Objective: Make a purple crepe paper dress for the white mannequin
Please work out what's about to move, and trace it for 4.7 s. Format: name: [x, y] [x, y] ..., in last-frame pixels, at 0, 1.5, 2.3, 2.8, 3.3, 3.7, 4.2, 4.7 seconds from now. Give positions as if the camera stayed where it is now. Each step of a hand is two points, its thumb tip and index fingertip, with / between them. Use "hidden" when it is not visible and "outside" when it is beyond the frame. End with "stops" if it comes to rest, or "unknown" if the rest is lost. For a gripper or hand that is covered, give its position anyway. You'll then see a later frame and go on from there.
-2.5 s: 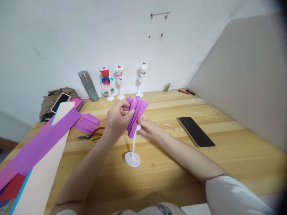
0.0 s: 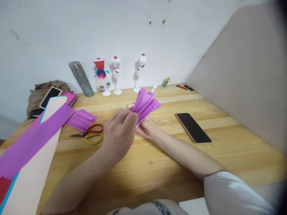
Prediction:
pleated purple crepe paper piece: [144, 106] [141, 108] [141, 105] [131, 104] [117, 96] [119, 99] stops
white mannequin with purple collar: [140, 122] [139, 120] [141, 113] [135, 110] [122, 107] [123, 113] stops
left hand: [129, 118]/[136, 124] [132, 115]/[134, 114] [132, 114]/[134, 113] [126, 107]/[128, 107] [115, 100]/[113, 108] [117, 102]/[116, 110] [119, 102]/[119, 108] [119, 104]/[120, 108]
right hand: [140, 118]/[130, 110] [142, 120]/[130, 121] [129, 117]/[127, 117] [122, 114]/[123, 114] [112, 107]/[114, 102] [120, 104]/[119, 105] [118, 107]/[119, 105] [119, 110]/[119, 107]

